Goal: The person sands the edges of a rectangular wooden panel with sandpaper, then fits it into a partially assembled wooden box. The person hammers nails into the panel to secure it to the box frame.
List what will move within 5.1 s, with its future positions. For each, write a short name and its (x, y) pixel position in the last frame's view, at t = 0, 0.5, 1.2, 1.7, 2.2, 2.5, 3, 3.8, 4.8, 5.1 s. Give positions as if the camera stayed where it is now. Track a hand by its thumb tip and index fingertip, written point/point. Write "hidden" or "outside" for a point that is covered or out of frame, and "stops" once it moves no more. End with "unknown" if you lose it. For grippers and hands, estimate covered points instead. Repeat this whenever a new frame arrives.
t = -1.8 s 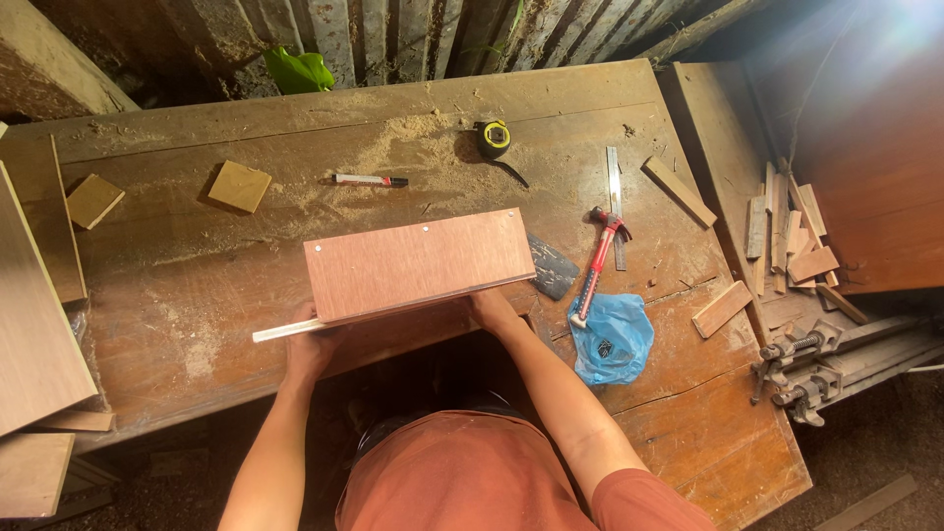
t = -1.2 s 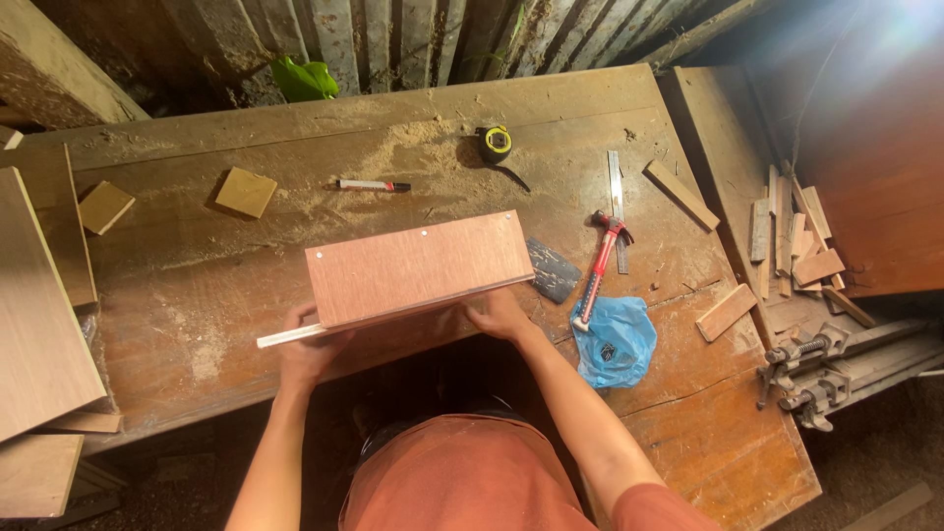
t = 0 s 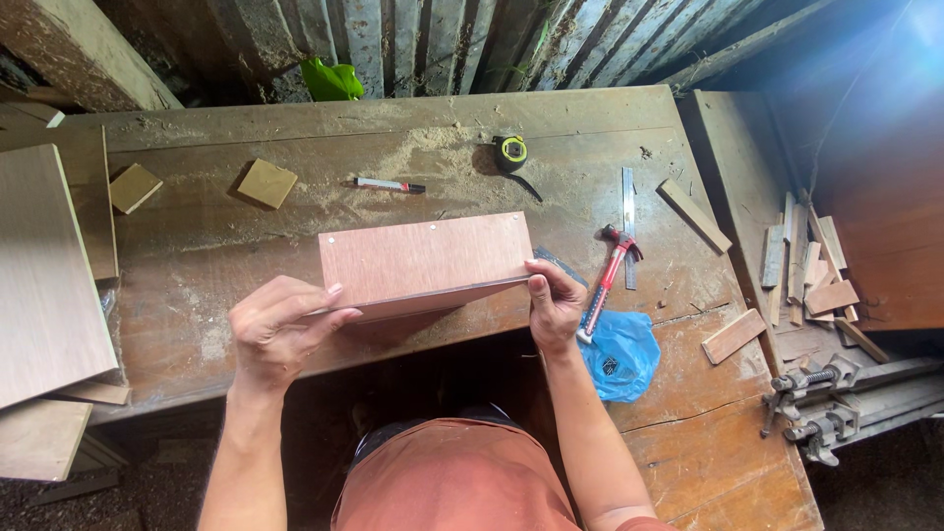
plywood box: (426, 263) (427, 261) (424, 267) (422, 268) (421, 265) (405, 266) stops
rectangular wooden panel: (410, 305) (411, 304) (408, 310) (406, 311) (404, 307) (382, 315) stops
left hand: (356, 314)/(337, 290) (357, 311)/(339, 293) (352, 319)/(333, 298) (349, 317)/(332, 294) (347, 318)/(329, 290) (345, 315)/(313, 293) (543, 365)/(546, 350) (580, 371)/(583, 359) (574, 341)/(574, 335) (564, 325)/(563, 323)
right hand: (533, 280)/(531, 266) (511, 289)/(527, 268) (524, 296)/(525, 273) (523, 292)/(524, 269) (520, 290)/(522, 265) (526, 296)/(545, 250) (558, 321)/(565, 305) (588, 362)/(592, 353) (575, 339)/(573, 341) (570, 322)/(562, 325)

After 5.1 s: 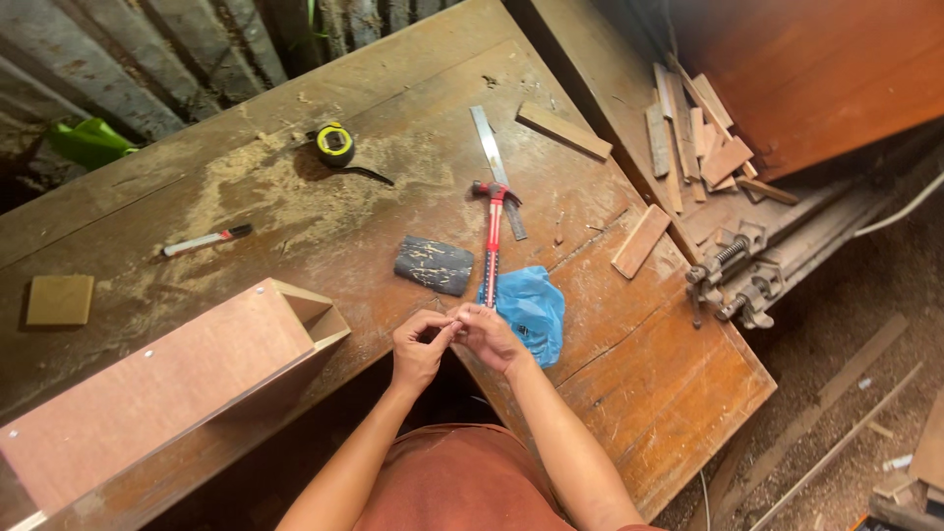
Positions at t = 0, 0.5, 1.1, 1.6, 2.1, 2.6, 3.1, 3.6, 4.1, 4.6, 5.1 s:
red claw hammer: (493, 233) (491, 231) (486, 230) (367, 279) (362, 291) (364, 294) (377, 296) (386, 302) (392, 341) (382, 350) (389, 352)
small metal nail: (456, 322) (440, 298) (450, 300) (315, 386) (293, 356) (295, 356) (297, 358) (299, 355) (300, 363) stops
left hand: (453, 323)/(451, 321) (439, 299)/(438, 299) (448, 308)/(451, 304) (318, 389)/(297, 385) (289, 368)/(282, 352) (293, 370)/(287, 349) (294, 369)/(289, 354) stops
right hand: (464, 312)/(457, 318) (474, 274)/(486, 259) (476, 268)/(478, 270) (407, 326)/(408, 308) (403, 335)/(403, 311) (407, 337)/(406, 314) (421, 341)/(421, 314) (439, 340)/(435, 315) (488, 344)/(484, 309) (487, 352)/(478, 314) (490, 355)/(479, 318)

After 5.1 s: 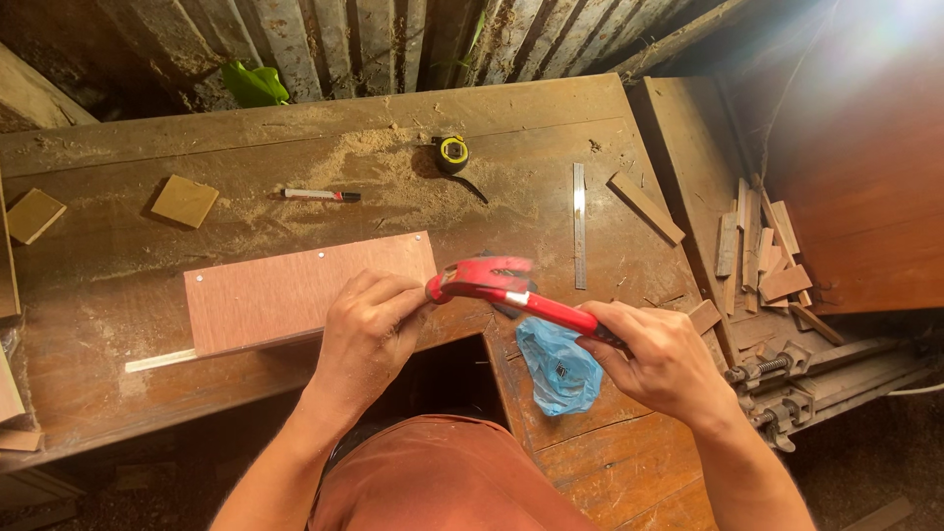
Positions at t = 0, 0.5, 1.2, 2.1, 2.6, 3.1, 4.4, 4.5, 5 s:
red claw hammer: (528, 301) (546, 281) (534, 281) (530, 295) (524, 306) (532, 294) (533, 294) (532, 297) (524, 314)
left hand: (427, 306)/(427, 293) (430, 306)/(430, 295) (423, 306)/(425, 294) (426, 307)/(427, 296) (426, 307)/(426, 294) (423, 308)/(428, 295) (417, 323)/(407, 240) stops

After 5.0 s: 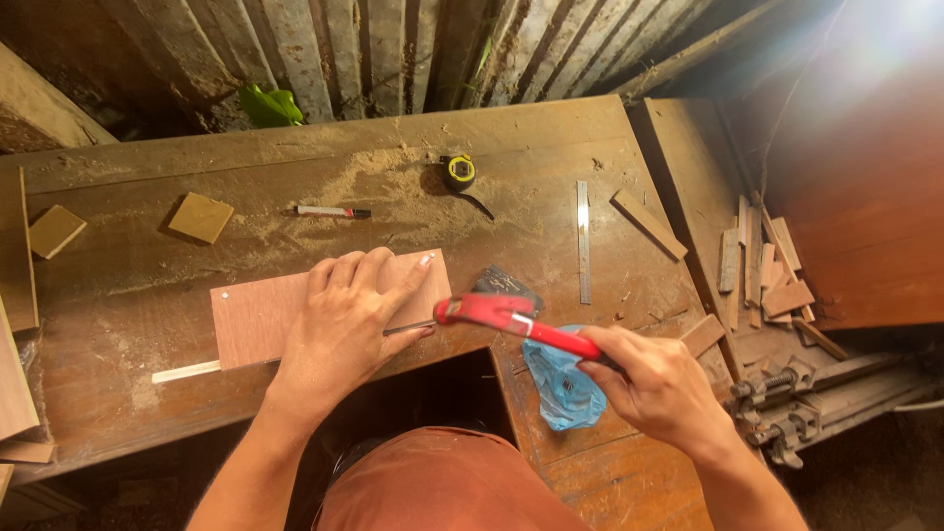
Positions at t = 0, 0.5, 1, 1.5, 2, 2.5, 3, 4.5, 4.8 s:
red claw hammer: (531, 327) (546, 321) (562, 311) (556, 323) (530, 336) (564, 321) (568, 332) (540, 348) (531, 342)
right hand: (583, 366)/(583, 333) (596, 362)/(595, 332) (614, 358)/(620, 326) (589, 372)/(587, 336) (587, 387)/(589, 350) (606, 375)/(607, 340) (603, 377)/(609, 342) (587, 393)/(585, 354) (590, 390)/(588, 349)

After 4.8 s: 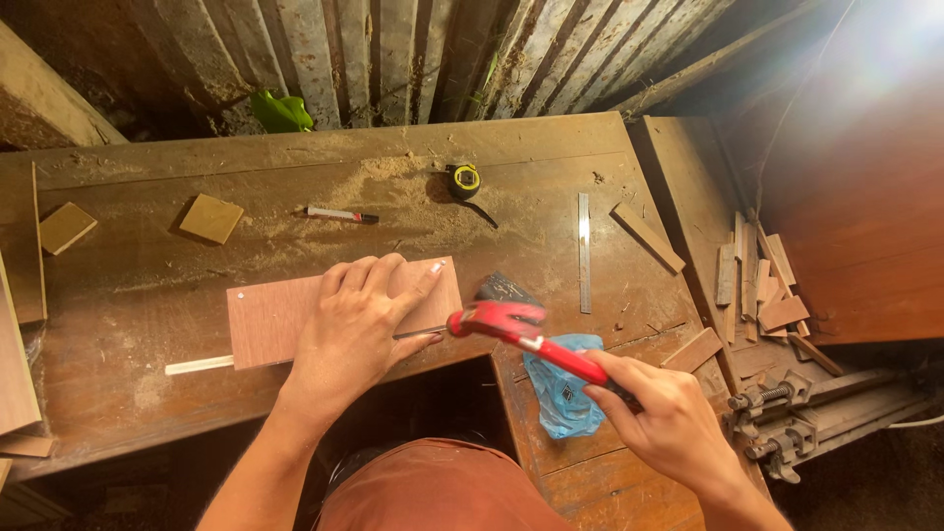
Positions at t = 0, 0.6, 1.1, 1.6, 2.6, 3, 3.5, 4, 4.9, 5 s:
red claw hammer: (534, 344) (569, 340) (559, 336) (545, 339) (606, 345) (601, 337) (579, 318) (508, 290) (495, 258) (498, 258)
right hand: (591, 390)/(589, 351) (610, 386)/(619, 354) (589, 384)/(594, 348) (598, 390)/(601, 357) (623, 385)/(627, 346) (618, 383)/(625, 358) (601, 373)/(608, 348) (503, 354)/(508, 322) (450, 324)/(466, 304) (450, 323)/(466, 307)

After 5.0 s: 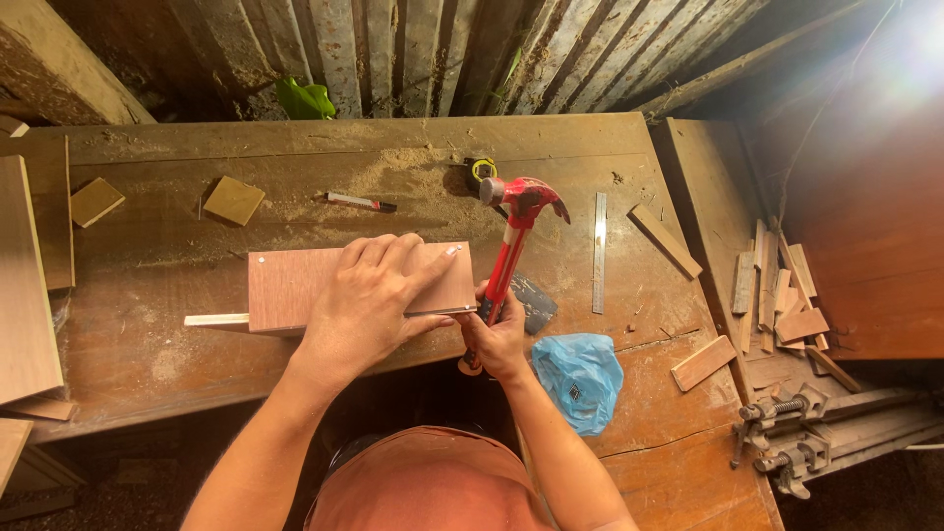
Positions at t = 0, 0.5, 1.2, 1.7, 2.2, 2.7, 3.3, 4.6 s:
red claw hammer: (510, 249) (519, 247) (524, 253) (530, 260) (525, 236) (520, 313) (618, 294) (556, 271)
rectangular wooden panel: hidden (345, 321) (349, 326) (345, 330) (309, 332) (309, 332) (309, 332) (297, 335)
left hand: (444, 320)/(448, 247) (425, 328)/(391, 260) (352, 330)/(275, 269) (352, 327)/(271, 265) (446, 329)/(424, 240) (485, 298)/(473, 265) (501, 359)/(485, 302) (468, 327)/(473, 264)
right hand: (462, 311)/(477, 296) (462, 312)/(483, 295) (454, 316)/(483, 289) (454, 318)/(484, 295) (510, 308)/(513, 280) (572, 356)/(569, 326) (588, 320)/(573, 299) (506, 285)/(528, 315)

